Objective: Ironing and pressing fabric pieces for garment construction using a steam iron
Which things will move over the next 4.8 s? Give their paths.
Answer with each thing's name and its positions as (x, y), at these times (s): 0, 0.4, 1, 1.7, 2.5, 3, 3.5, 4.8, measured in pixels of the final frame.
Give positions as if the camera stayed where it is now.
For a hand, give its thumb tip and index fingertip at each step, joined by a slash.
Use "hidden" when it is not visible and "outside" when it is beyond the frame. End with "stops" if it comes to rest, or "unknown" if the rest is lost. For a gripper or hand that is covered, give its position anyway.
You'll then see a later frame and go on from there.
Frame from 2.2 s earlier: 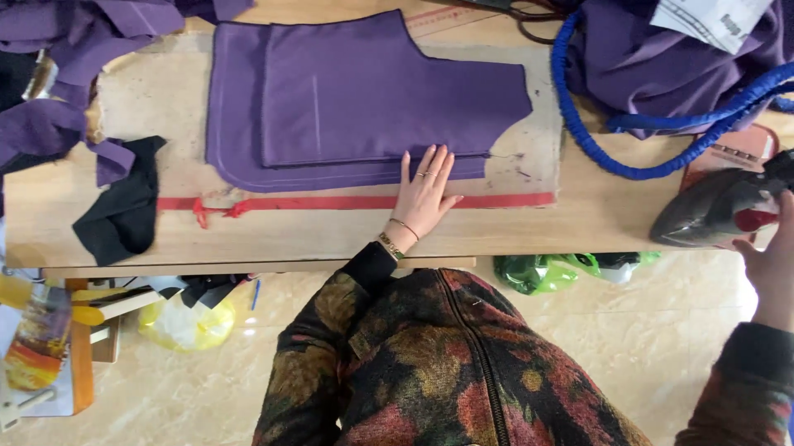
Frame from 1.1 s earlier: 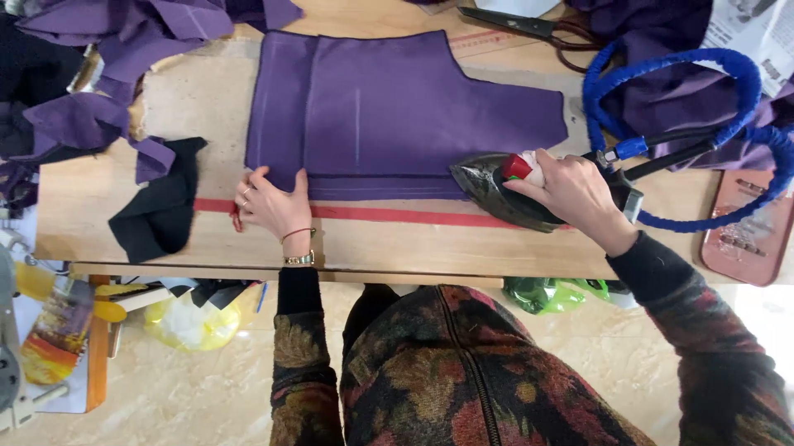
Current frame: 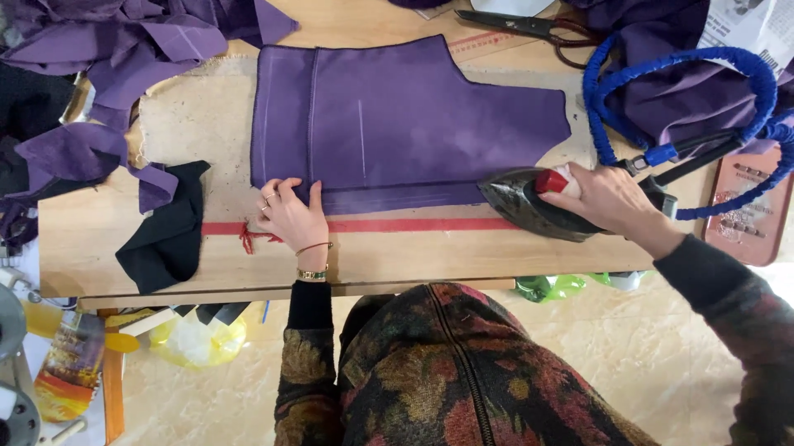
steam iron with blue hose: (555, 202) (512, 218) (454, 197) (455, 199) (482, 184) (483, 192) (443, 226) (334, 208)
left hand: (317, 181)/(299, 186) (317, 192)/(299, 188) (316, 189)/(306, 194) (311, 186)/(303, 193) (306, 180)/(294, 186) (310, 182)/(297, 188) (257, 197)/(235, 190) (241, 165)/(233, 156)
right hand: (546, 200)/(573, 183) (504, 224)/(532, 197) (437, 202)/(459, 173) (439, 202)/(465, 183) (465, 182)/(497, 163) (469, 198)/(494, 175) (432, 232)/(460, 202) (314, 200)/(352, 185)

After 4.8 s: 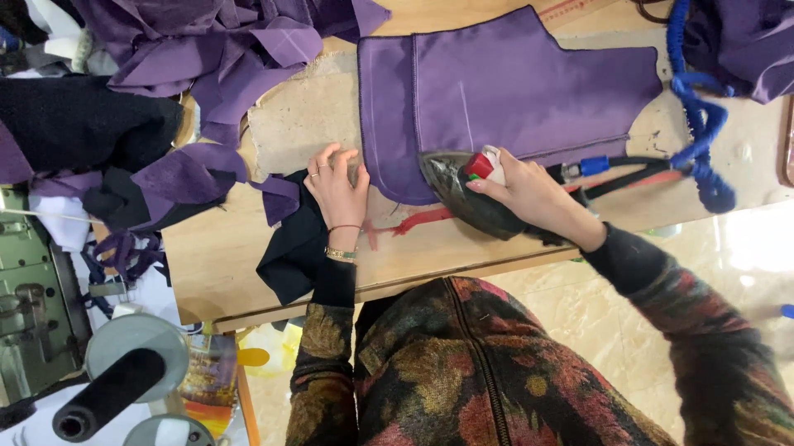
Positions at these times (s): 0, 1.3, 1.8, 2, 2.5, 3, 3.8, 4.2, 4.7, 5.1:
steam iron with blue hose: (481, 192) (433, 201) (406, 156) (410, 128) (413, 130) (409, 147) (708, 228) outside outside outside
left hand: (361, 166)/(355, 157) (344, 112)/(348, 108) (340, 108)/(344, 104) (340, 108)/(344, 103) (345, 105)/(347, 101) (343, 102)/(345, 101) (385, 122)/(366, 104) (535, 174)/(522, 138) (564, 174)/(553, 138) (540, 179)/(528, 150)
right hand: (467, 187)/(490, 167) (428, 181)/(455, 178) (417, 120)/(442, 137) (424, 91)/(449, 111) (425, 98)/(445, 119) (404, 121)/(434, 128) (726, 199)/(717, 194) outside outside unknown

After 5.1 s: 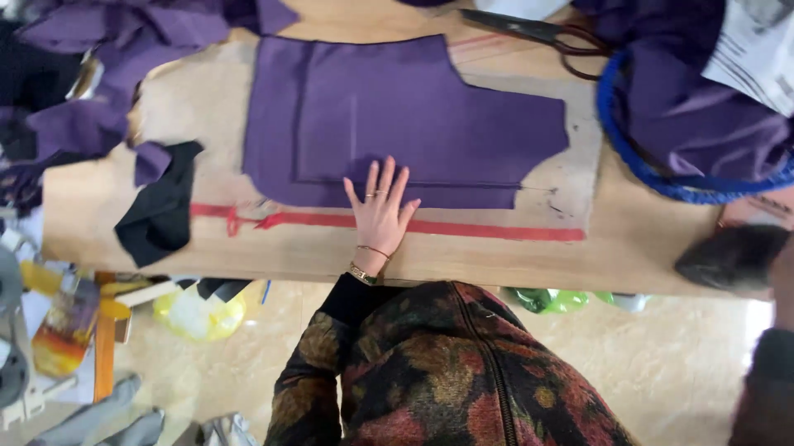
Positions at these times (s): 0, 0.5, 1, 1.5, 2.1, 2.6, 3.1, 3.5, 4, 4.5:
steam iron with blue hose: (738, 257) (707, 263) stops
black fabric strip: (158, 211) (158, 211) (158, 211) (158, 211) (163, 203) (159, 189) (311, 196) (386, 173) (399, 171) (387, 180)
small purple fabric scrap: (150, 161) (150, 161) (150, 161) (150, 161) (150, 161) (150, 161) (180, 155) (177, 145) (203, 157) (203, 157)
left hand: (419, 200)/(407, 168) (280, 188)/(250, 173) (279, 181)/(249, 174) (249, 187)/(222, 177) (172, 194)/(163, 193) (148, 193)/(141, 199) (373, 230)/(356, 197) (251, 149)/(235, 133) (286, 179)/(268, 164) (276, 177)/(283, 170)

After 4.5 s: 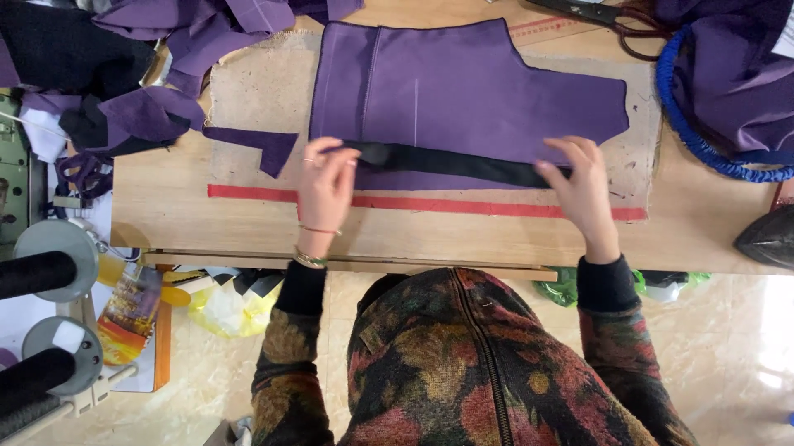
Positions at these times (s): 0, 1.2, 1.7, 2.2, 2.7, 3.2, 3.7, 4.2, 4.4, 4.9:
black fabric strip: (453, 164) (506, 156) (468, 162) (461, 166) (450, 169) (449, 169) (453, 168) (446, 169) (446, 171) (432, 172)
left hand: (348, 161)/(357, 154) (395, 198)/(396, 177) (359, 143)/(349, 147) (350, 170)/(322, 146) (337, 169)/(310, 144) (333, 166)/(309, 140) (335, 164)/(310, 138) (330, 157)/(311, 137) (330, 160)/(313, 139) (312, 139)/(307, 128)
right hand: (539, 165)/(545, 141) (610, 127)/(622, 111) (577, 165)/(586, 164) (596, 175)/(607, 170) (576, 188)/(591, 178) (582, 195)/(579, 184) (576, 199)/(571, 183) (578, 195)/(578, 181) (580, 191)/(577, 181) (592, 190)/(591, 188)

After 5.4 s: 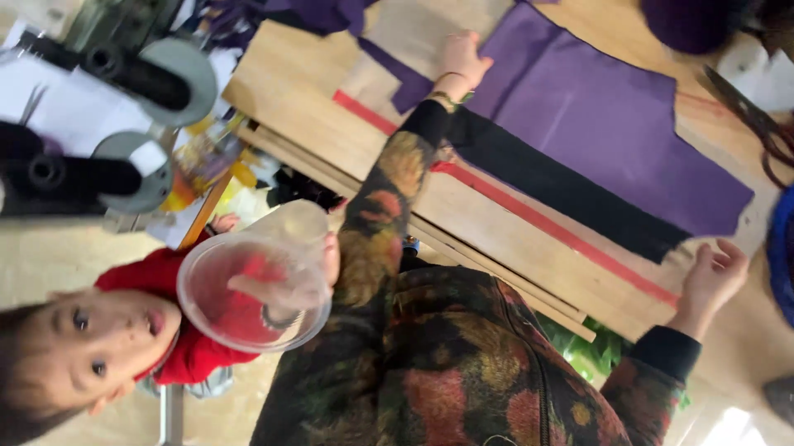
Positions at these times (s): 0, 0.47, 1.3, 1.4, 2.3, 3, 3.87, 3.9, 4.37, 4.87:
steam iron with blue hose: (782, 396) (782, 396) (782, 396) (782, 396) (782, 396) (782, 396) (782, 396) (782, 396) (782, 396) outside
left hand: (493, 57)/(478, 43) (493, 58)/(481, 45) (487, 49)/(475, 40) (475, 71)/(465, 43) (444, 141)/(440, 112) (491, 183)/(501, 154) (579, 256)/(607, 223) (580, 256)/(608, 224) (583, 256)/(611, 225) (586, 255)/(607, 215)
right hand: (709, 244)/(722, 242) (722, 238)/(736, 235) (711, 249)/(716, 244) (710, 250)/(716, 245) (651, 237)/(662, 233) (685, 266)/(688, 258) (630, 266)/(658, 249) (630, 265)/(658, 247) (660, 283)/(684, 270) outside

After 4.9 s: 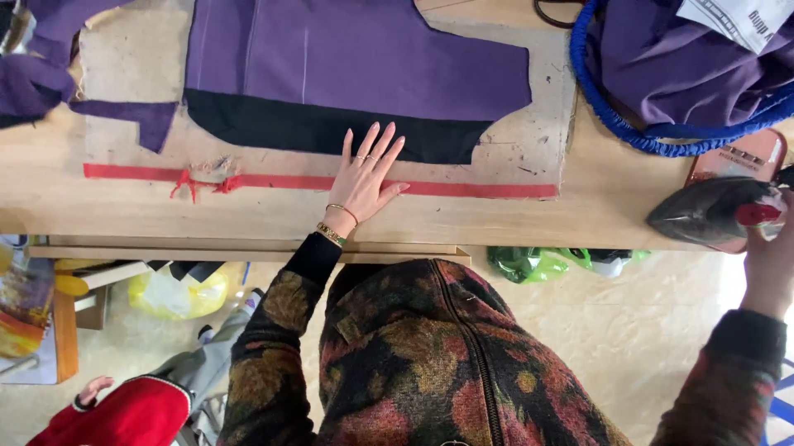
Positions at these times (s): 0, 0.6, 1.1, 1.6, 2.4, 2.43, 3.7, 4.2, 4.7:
steam iron with blue hose: (722, 213) (606, 210) (481, 181) (480, 179) (533, 218) (539, 222) (717, 209) stops
right hand: (742, 203)/(773, 184) (601, 199)/(630, 170) (471, 175)/(484, 149) (475, 177)/(485, 153) (553, 222)/(553, 195) (561, 226)/(557, 198) (565, 186)/(565, 183) (481, 150)/(488, 149) (501, 127)/(504, 119)

